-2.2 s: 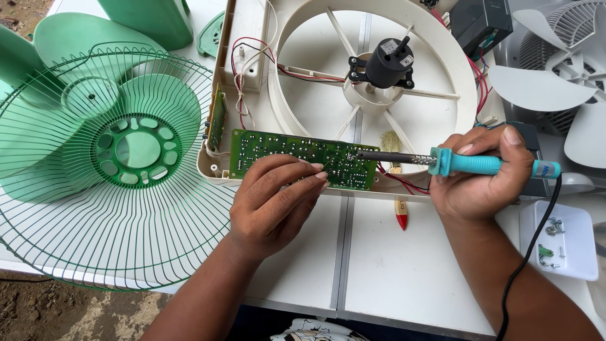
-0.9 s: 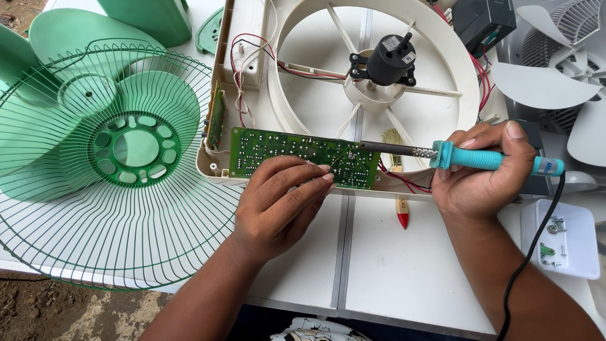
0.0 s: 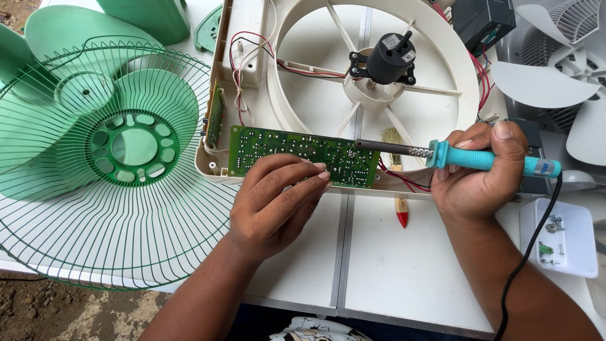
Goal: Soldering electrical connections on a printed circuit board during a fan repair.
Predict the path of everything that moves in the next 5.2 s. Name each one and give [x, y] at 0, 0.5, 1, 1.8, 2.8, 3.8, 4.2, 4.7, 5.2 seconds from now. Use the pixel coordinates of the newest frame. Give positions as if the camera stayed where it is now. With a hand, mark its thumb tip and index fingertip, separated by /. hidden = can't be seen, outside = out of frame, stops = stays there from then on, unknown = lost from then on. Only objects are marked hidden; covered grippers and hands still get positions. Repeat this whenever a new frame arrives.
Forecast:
left hand: [321, 183]/[326, 177] [318, 181]/[320, 177] [322, 186]/[322, 181] [320, 184]/[321, 180] [318, 184]/[320, 180] [313, 181]/[314, 179] [320, 186]/[320, 183] stops
right hand: [502, 130]/[474, 153] [506, 131]/[475, 153] [512, 133]/[473, 157] [508, 135]/[472, 157] [493, 130]/[463, 157] [498, 135]/[467, 157] [508, 132]/[470, 157] [505, 136]/[468, 160] [497, 137]/[464, 161]

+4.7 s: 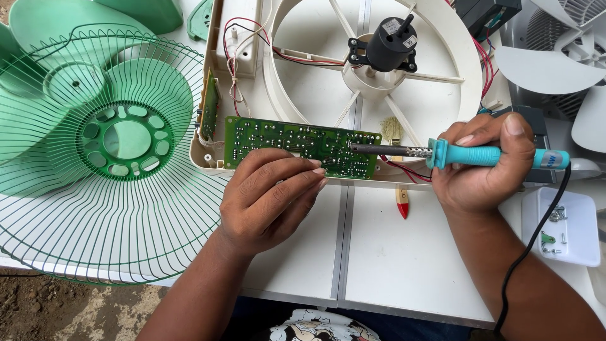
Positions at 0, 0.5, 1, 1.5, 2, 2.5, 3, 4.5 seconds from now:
left hand: [320, 178]/[319, 173] [320, 179]/[320, 174] [320, 178]/[319, 175] [314, 179]/[313, 176] [323, 182]/[323, 178] [328, 188]/[328, 182] stops
right hand: [510, 123]/[471, 149] [502, 125]/[466, 151] [499, 127]/[465, 153] [502, 123]/[466, 149] [511, 117]/[470, 144] [512, 117]/[471, 143] [513, 121]/[476, 147] [518, 122]/[483, 149]

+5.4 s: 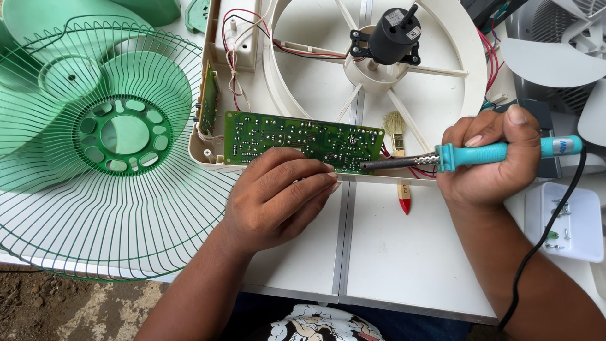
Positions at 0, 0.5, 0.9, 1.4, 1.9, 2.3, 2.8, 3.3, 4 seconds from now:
turquoise soldering iron: [469, 155] [475, 154] [470, 158] [466, 155] [465, 155] [468, 156] [472, 135] [465, 137] [462, 156]
left hand: [332, 182]/[331, 178] [331, 182]/[329, 177] [332, 184]/[333, 177] [331, 183]/[330, 178] [327, 179]/[324, 174] [321, 176]/[318, 172] [303, 164]/[304, 159] [308, 165]/[308, 159] [314, 169]/[316, 164]
right hand: [518, 115]/[486, 144] [532, 113]/[490, 145] [529, 118]/[487, 148] [517, 116]/[482, 146] [515, 114]/[481, 145] [524, 115]/[483, 146] [578, 130]/[487, 137] [558, 129]/[479, 128] [536, 130]/[478, 149]

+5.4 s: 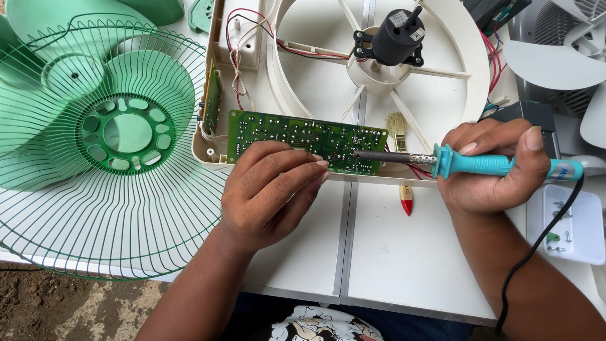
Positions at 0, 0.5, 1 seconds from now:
right hand: [537, 137]/[480, 154] [507, 131]/[466, 155] [530, 120]/[478, 147]

